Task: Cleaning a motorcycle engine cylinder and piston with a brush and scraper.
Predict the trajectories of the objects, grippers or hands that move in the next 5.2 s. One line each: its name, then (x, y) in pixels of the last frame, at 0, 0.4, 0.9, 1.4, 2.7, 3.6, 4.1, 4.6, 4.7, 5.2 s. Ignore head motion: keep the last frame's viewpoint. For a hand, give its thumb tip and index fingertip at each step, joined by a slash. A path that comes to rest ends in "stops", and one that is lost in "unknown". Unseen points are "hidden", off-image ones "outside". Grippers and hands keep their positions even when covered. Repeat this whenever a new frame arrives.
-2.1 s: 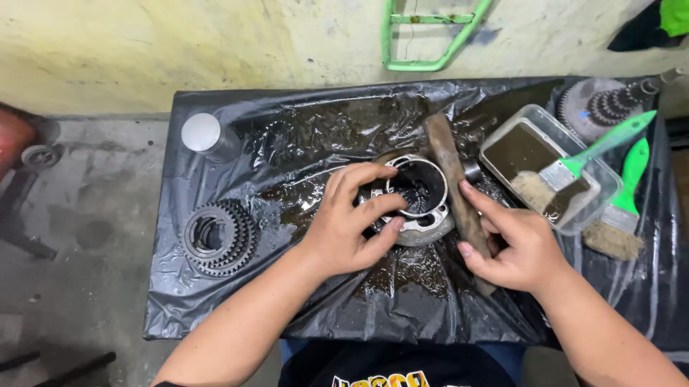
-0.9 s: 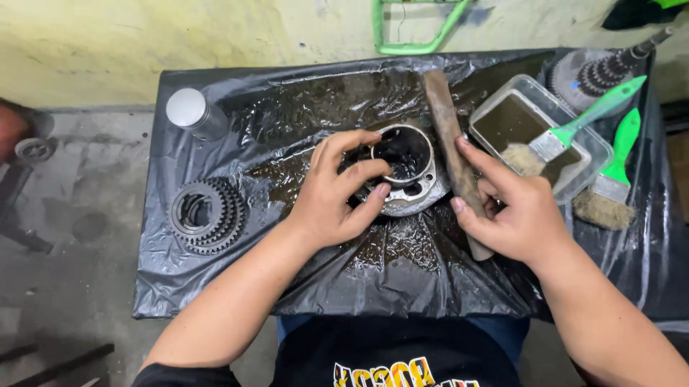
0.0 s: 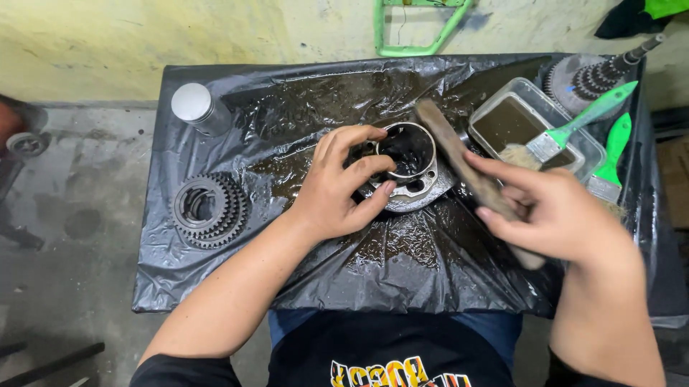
long brown sharpening stone: (477, 183) (458, 171) (453, 169) (452, 169) (487, 188) (478, 174) (488, 176) (472, 172) (492, 179) (486, 177)
right hand: (484, 216)/(467, 157) (460, 214)/(456, 152) (454, 216)/(453, 149) (453, 214)/(451, 149) (500, 223)/(480, 163) (487, 205)/(463, 156) (494, 211)/(466, 159) (475, 209)/(455, 159) (496, 208)/(472, 159) (488, 206)/(468, 156)

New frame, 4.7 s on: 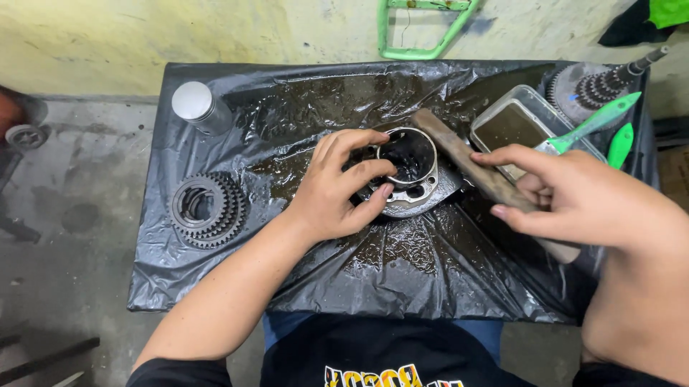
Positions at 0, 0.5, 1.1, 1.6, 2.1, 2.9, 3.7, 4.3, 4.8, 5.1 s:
long brown sharpening stone: (494, 185) (488, 182) (500, 186) (497, 186) (490, 187) (453, 160) (495, 177) (463, 167) (471, 167) (506, 184)
right hand: (498, 214)/(474, 164) (489, 212)/(470, 161) (501, 220)/(481, 168) (498, 222)/(482, 172) (495, 217)/(473, 169) (459, 193)/(443, 140) (498, 199)/(478, 158) (467, 189)/(447, 147) (475, 189)/(454, 150) (512, 208)/(488, 167)

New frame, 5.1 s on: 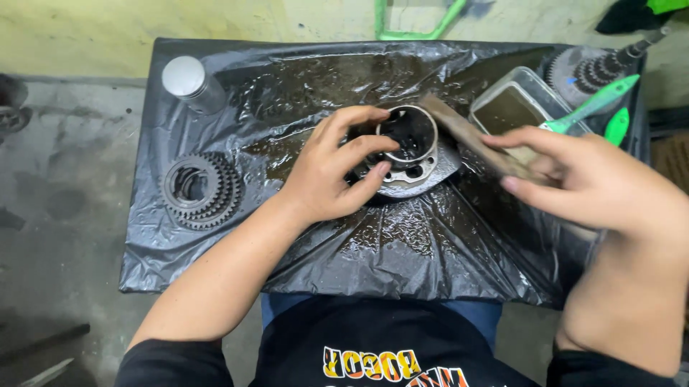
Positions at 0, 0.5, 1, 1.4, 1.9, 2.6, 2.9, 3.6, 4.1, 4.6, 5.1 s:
metal engine cylinder block: (405, 151) (405, 147) (409, 145) (409, 146) (405, 146) (408, 146) (408, 145) (408, 146) (414, 151) stops
long brown sharpening stone: (504, 164) (503, 96) (509, 85) (559, 51) (549, 49) (533, 59) (531, 57) (524, 60) (528, 62) (584, 50) (554, 54)
left hand: (386, 163)/(392, 145) (418, 177)/(400, 129) (423, 162)/(408, 97) (419, 168)/(418, 96) (406, 170)/(423, 96) (445, 150)/(395, 99) (451, 129)/(406, 113) (450, 133)/(414, 107) (456, 151)/(426, 112) (439, 175)/(453, 143) (464, 157)/(445, 109)
right hand: (510, 189)/(487, 148) (524, 132)/(520, 84) (530, 122)/(532, 80) (571, 93)/(581, 56) (571, 89)/(585, 51) (557, 97)/(570, 61) (557, 98)/(567, 59) (550, 97)/(560, 61) (554, 99)/(564, 61) (592, 81)/(610, 43) (566, 89)/(581, 51)

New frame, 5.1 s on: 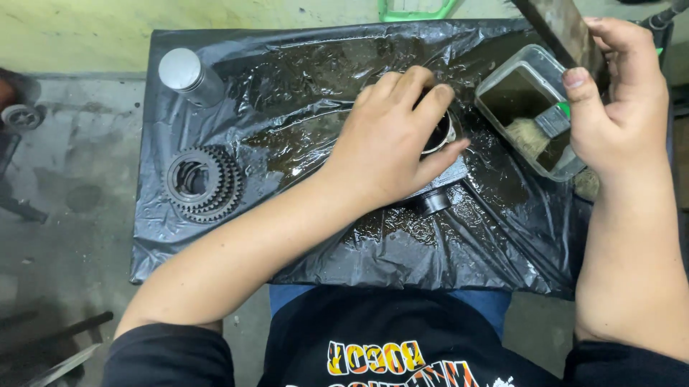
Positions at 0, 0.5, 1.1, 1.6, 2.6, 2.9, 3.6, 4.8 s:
long brown sharpening stone: (562, 30) (562, 30) (542, 100) (472, 153) (507, 129) (439, 176) (509, 128) (465, 155)
left hand: (465, 144)/(445, 94) (473, 129)/(459, 108) (451, 114)/(456, 110) (426, 142)/(440, 118) (424, 157)/(403, 150) stops
right hand: (575, 68)/(592, 26) (577, 70)/(590, 29) (594, 94)/(566, 76) (492, 115)/(516, 99) (549, 86)/(558, 88) (470, 127)/(478, 123) (552, 84)/(559, 88) (500, 110)/(506, 105)

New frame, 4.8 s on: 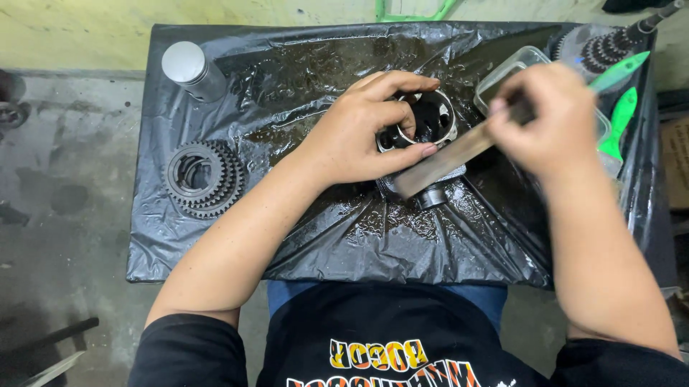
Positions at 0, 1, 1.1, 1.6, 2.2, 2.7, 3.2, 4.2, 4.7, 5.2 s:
long brown sharpening stone: (465, 149) (474, 140) (439, 164) (474, 141) (460, 150) (467, 144) (494, 134) (509, 123) (501, 128) (500, 125)
right hand: (499, 105)/(505, 100) (516, 95)/(523, 93) (474, 115)/(478, 112) (511, 98)/(517, 96) (494, 104)/(503, 106) (504, 98)/(509, 100) (534, 88)/(538, 91) (545, 80)/(552, 85) (538, 81)/(546, 87) (536, 79)/(544, 83)

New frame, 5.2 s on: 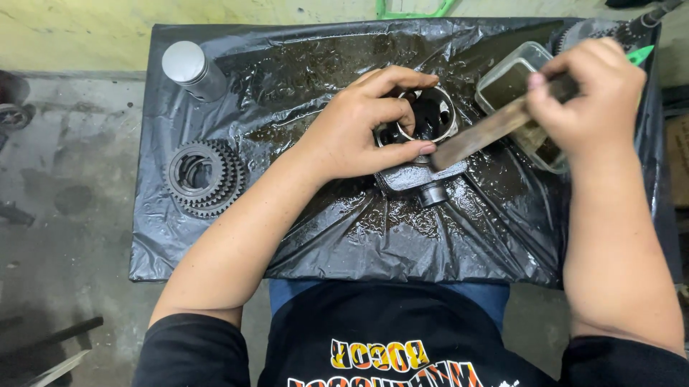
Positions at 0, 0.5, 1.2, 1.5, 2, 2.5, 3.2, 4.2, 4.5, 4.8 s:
long brown sharpening stone: (502, 124) (497, 134) (476, 145) (498, 137) (497, 133) (470, 149) (507, 126) (488, 134) (447, 163) (509, 125)
right hand: (538, 77)/(547, 81) (530, 85)/(538, 90) (513, 96)/(518, 101) (533, 87)/(537, 89) (531, 86)/(537, 88) (502, 99)/(506, 102) (541, 81)/(552, 84) (525, 85)/(528, 87) (476, 114)/(481, 116) (546, 80)/(550, 81)

